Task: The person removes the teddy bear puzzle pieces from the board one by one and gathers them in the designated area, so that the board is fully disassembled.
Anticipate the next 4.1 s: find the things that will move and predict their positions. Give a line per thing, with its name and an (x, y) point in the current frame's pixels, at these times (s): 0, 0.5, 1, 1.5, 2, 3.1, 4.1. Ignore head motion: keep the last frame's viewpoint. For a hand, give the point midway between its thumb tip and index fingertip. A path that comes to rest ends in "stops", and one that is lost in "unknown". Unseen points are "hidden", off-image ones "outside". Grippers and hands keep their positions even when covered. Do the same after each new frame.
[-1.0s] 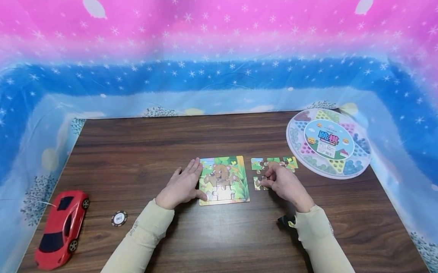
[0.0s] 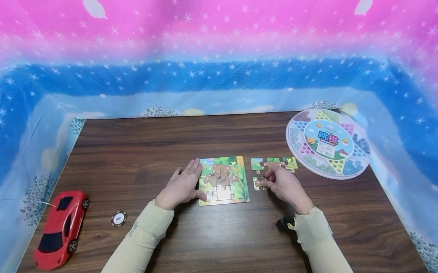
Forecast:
brown puzzle piece with bear's face: (221, 182) (221, 182) (221, 182) (221, 182) (221, 182) (222, 179) (237, 175)
right hand: (257, 178) (256, 177) (239, 175) (219, 174) (220, 176) (222, 176) (235, 171)

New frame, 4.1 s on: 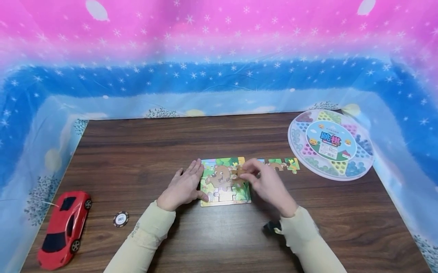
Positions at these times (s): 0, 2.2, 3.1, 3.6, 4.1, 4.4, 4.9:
brown puzzle piece with bear's face: (238, 176) (281, 182) stops
right hand: (237, 172) (276, 175) (240, 176) (227, 178) stops

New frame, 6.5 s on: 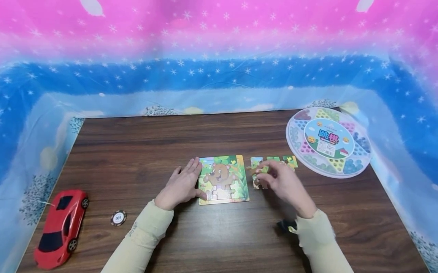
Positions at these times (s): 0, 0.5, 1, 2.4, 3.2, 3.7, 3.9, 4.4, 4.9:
puzzle piece with bear's paw and leaves: (260, 174) (298, 175) (297, 179) stops
right hand: (252, 171) (295, 168) (294, 176) (292, 174) (225, 180) (209, 187) stops

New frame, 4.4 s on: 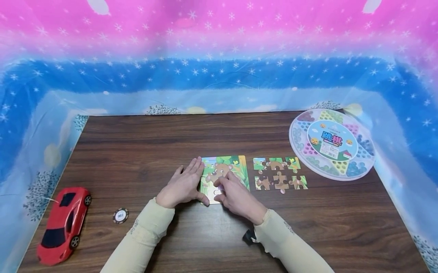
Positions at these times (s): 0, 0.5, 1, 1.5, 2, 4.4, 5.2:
yellow-green corner puzzle piece with bear's foot: (211, 193) (211, 193) (213, 191) (214, 190) (259, 188) (267, 205) hidden
right hand: (211, 189) (211, 189) (211, 187) (216, 183) (256, 183) (259, 197) (221, 189)

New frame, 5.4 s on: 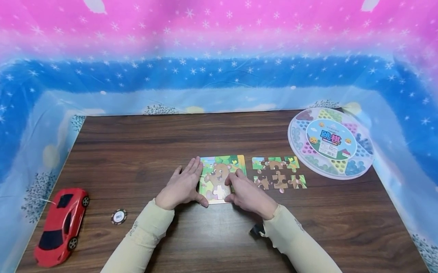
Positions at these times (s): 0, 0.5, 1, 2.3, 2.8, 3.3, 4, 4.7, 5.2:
purple and brown puzzle piece: (223, 193) (222, 193) (222, 193) (250, 190) (289, 204) (288, 205) (286, 206) (288, 205) (290, 204)
right hand: (221, 189) (221, 189) (220, 189) (249, 183) (287, 194) (284, 194) (283, 195) (252, 183) (231, 184)

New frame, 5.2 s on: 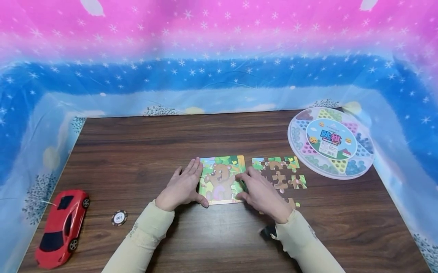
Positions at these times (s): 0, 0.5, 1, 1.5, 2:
green leafy corner puzzle piece: (238, 190) (238, 190) (238, 189) (238, 190) (275, 188)
right hand: (231, 184) (231, 185) (231, 185) (232, 185) (266, 181)

